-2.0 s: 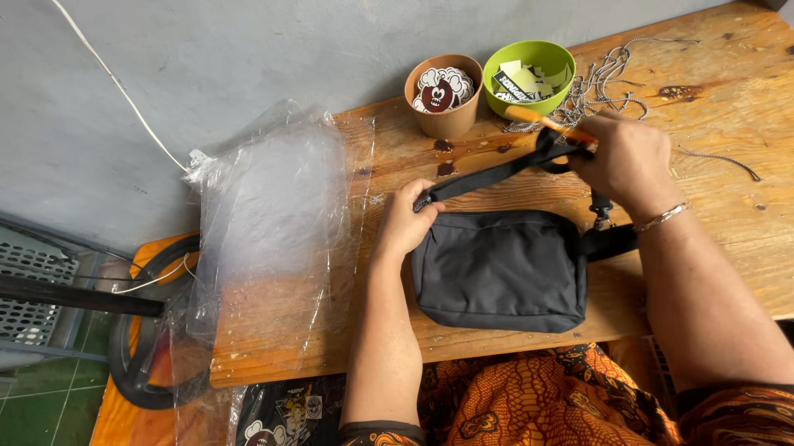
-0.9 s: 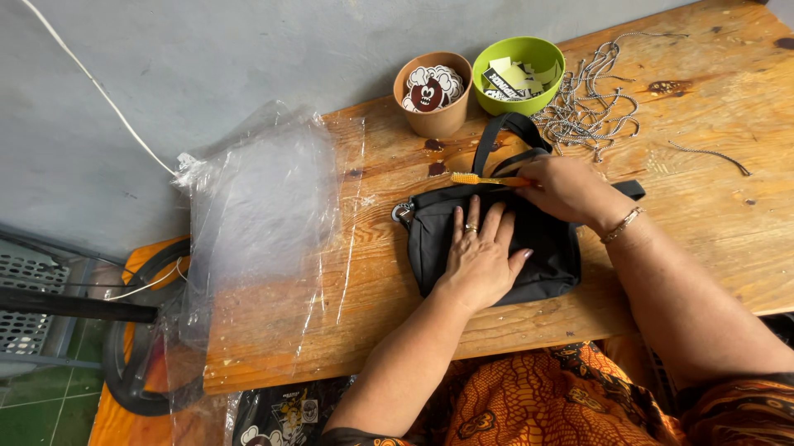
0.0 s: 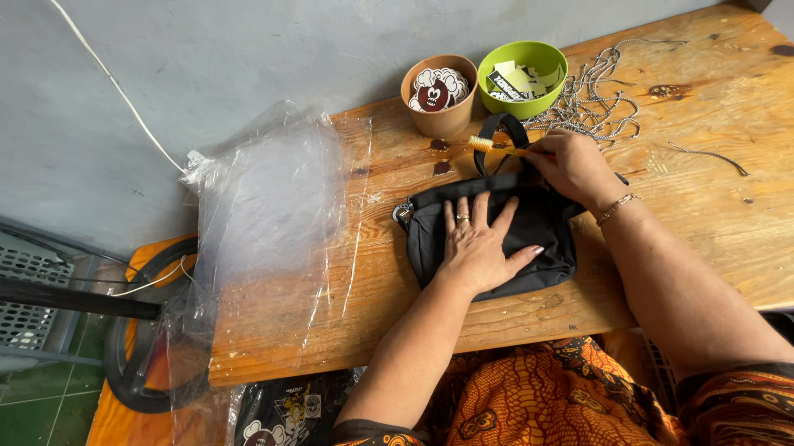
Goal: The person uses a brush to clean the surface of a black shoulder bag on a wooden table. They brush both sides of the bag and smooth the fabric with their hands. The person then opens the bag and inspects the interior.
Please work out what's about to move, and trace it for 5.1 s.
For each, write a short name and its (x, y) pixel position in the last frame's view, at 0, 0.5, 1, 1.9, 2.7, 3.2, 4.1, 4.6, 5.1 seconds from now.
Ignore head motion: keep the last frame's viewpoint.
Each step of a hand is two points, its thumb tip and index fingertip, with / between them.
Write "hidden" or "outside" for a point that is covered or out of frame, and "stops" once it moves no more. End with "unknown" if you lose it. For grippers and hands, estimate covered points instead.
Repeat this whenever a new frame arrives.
black shoulder bag: (494, 239) (495, 241) (499, 234) (498, 225) (502, 225) (500, 226) (490, 222) (498, 220) (497, 224)
orange toothbrush: (521, 151) (550, 188) (516, 194) (527, 190) (577, 172) (537, 185) (490, 250) (516, 249) (554, 191)
left hand: (538, 249)/(515, 198) (495, 216)/(486, 187) (450, 181)/(448, 183) (485, 207)/(450, 176) (487, 203)/(453, 172) (465, 194)/(451, 170) (483, 208)/(451, 168) (483, 215)/(452, 170) (461, 191)/(442, 162)
right hand: (526, 154)/(535, 159) (567, 188)/(569, 191) (520, 196)/(530, 186) (533, 191)/(539, 189) (585, 174)/(594, 172) (542, 186)/(564, 188) (502, 249)/(513, 242) (527, 249)/(547, 243) (579, 194)/(573, 197)

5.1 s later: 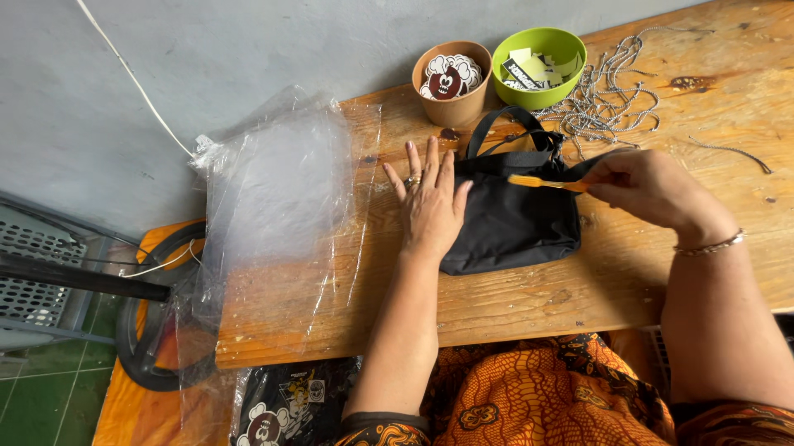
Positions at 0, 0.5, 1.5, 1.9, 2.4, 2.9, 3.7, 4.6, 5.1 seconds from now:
black shoulder bag: (506, 217) (496, 214) (492, 213) (479, 214) stops
orange toothbrush: (566, 185) (578, 180) (553, 205) (565, 211) (565, 191) (564, 227) (543, 239) (576, 169) (547, 204)
left hand: (470, 182)/(451, 152) (506, 200)/(483, 165) (519, 225)/(482, 167) (505, 247)/(490, 186) (529, 266)/(500, 180) (531, 268)/(496, 179) (470, 178)/(487, 168) (493, 188)/(495, 170) (482, 180)/(471, 192)
right hand: (592, 189)/(585, 191) (601, 181)/(605, 178) (585, 193)/(584, 192) (589, 212)/(594, 211) (592, 189)/(591, 191) (586, 224)/(591, 224) (565, 238)/(584, 232) (597, 175)/(610, 173) (575, 204)/(574, 196)

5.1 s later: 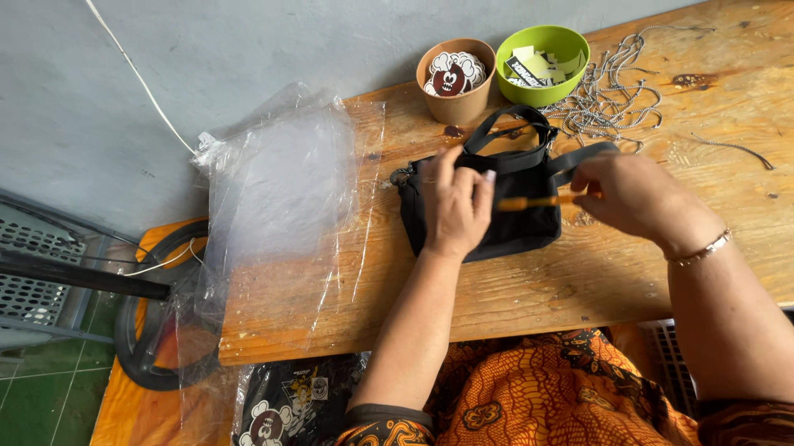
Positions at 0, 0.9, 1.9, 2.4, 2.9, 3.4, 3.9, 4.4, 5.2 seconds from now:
orange toothbrush: (553, 201) (509, 164) (502, 192) (515, 234) (512, 233) (575, 220) (567, 224) (551, 177) (577, 227)
left hand: (490, 175)/(478, 188) (402, 162)/(413, 144) (451, 160)/(445, 162) (461, 163)/(447, 158) (464, 171)/(440, 164) (461, 169)/(440, 163) (451, 164)/(438, 160) (454, 166)/(437, 161) (468, 173)/(436, 158)
right hand: (582, 200)/(581, 192) (524, 166)/(521, 165) (518, 194)/(517, 195) (531, 235)/(539, 236) (524, 234)/(521, 231) (600, 214)/(597, 211) (597, 214)/(612, 217) (573, 180)/(577, 179) (610, 223)/(603, 227)

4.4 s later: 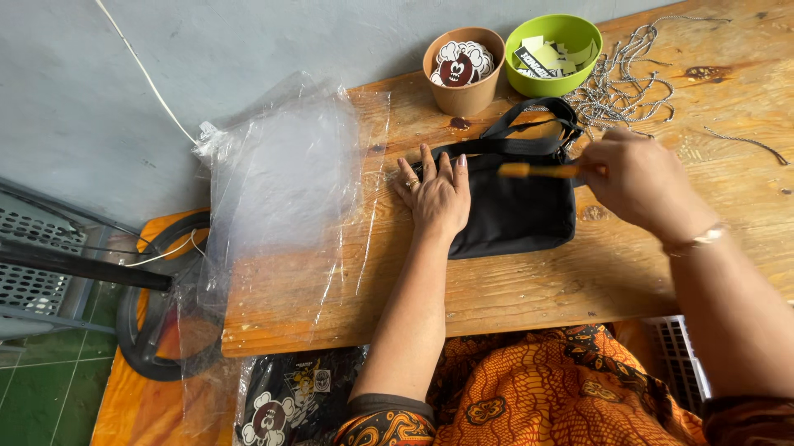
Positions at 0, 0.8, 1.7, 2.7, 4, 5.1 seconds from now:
orange toothbrush: (558, 171) (584, 222) (548, 206) (500, 197) (587, 160) (556, 105)
left hand: (460, 159)/(442, 154) (474, 166)/(441, 151) (467, 159)/(435, 149) (404, 143)/(426, 149) (539, 191)/(519, 156) (548, 205)/(512, 180)
right hand: (581, 174)/(584, 173) (617, 218)/(610, 222) (575, 205)/(571, 204) (520, 191)/(524, 197) (627, 165)/(615, 152) (548, 145)/(580, 105)

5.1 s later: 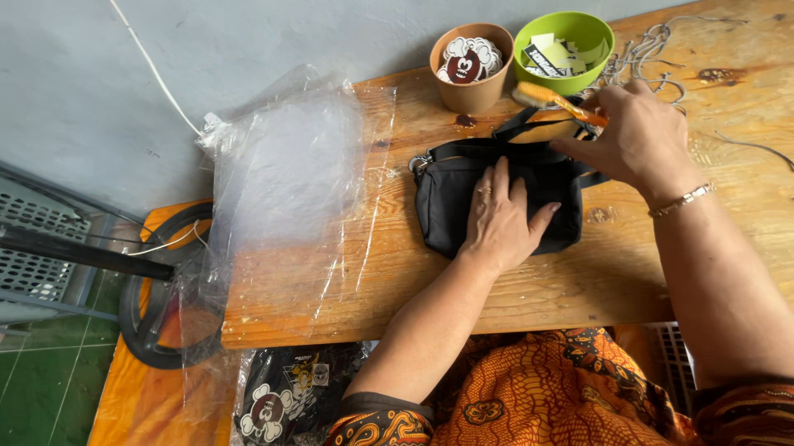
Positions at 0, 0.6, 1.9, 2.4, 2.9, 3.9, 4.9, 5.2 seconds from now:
black shoulder bag: (496, 203) (504, 215) (510, 226) (504, 217) (502, 212) (506, 208) (508, 211) (512, 209)
orange toothbrush: (568, 107) (576, 114) (626, 159) stops
left hand: (555, 207)/(519, 180) (540, 208)/(497, 162) (494, 164)/(443, 146) (485, 187)/(475, 169) (482, 183)/(468, 167) (583, 201)/(560, 172) (540, 197)/(511, 169) (500, 180)/(452, 158)
right hand: (557, 146)/(591, 106) (572, 141)/(603, 155) (562, 145)/(576, 135) (508, 179)/(512, 144) (503, 240)/(529, 187) (518, 247)/(531, 193) (510, 246)/(537, 187) (510, 243)/(538, 185)

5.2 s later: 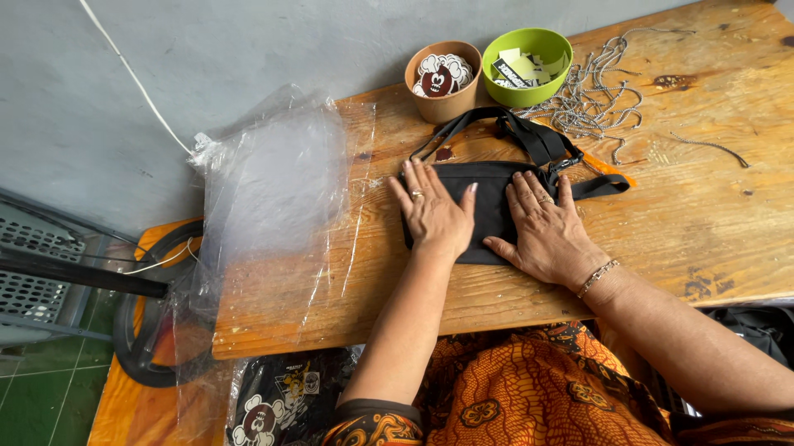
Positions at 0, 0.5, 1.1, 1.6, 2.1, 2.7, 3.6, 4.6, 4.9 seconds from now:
black shoulder bag: (486, 212) (484, 213) (481, 211) (482, 211) (485, 208) (476, 208) (478, 208) (468, 192) (467, 167)
left hand: (473, 184)/(429, 166) (476, 193)/(442, 170) (464, 204)/(448, 166) (467, 194)/(433, 169) (466, 193)/(428, 169) (524, 201)/(504, 175) (457, 184)/(408, 167) (548, 185)/(494, 167) (459, 150)/(453, 135)
right hand: (486, 244)/(510, 188) (484, 244)/(508, 189) (456, 211)/(454, 172) (486, 220)/(508, 176) (498, 220)/(514, 177) (503, 230)/(510, 181) (493, 229)/(508, 180) (510, 196)/(512, 168) (564, 128)/(551, 130)

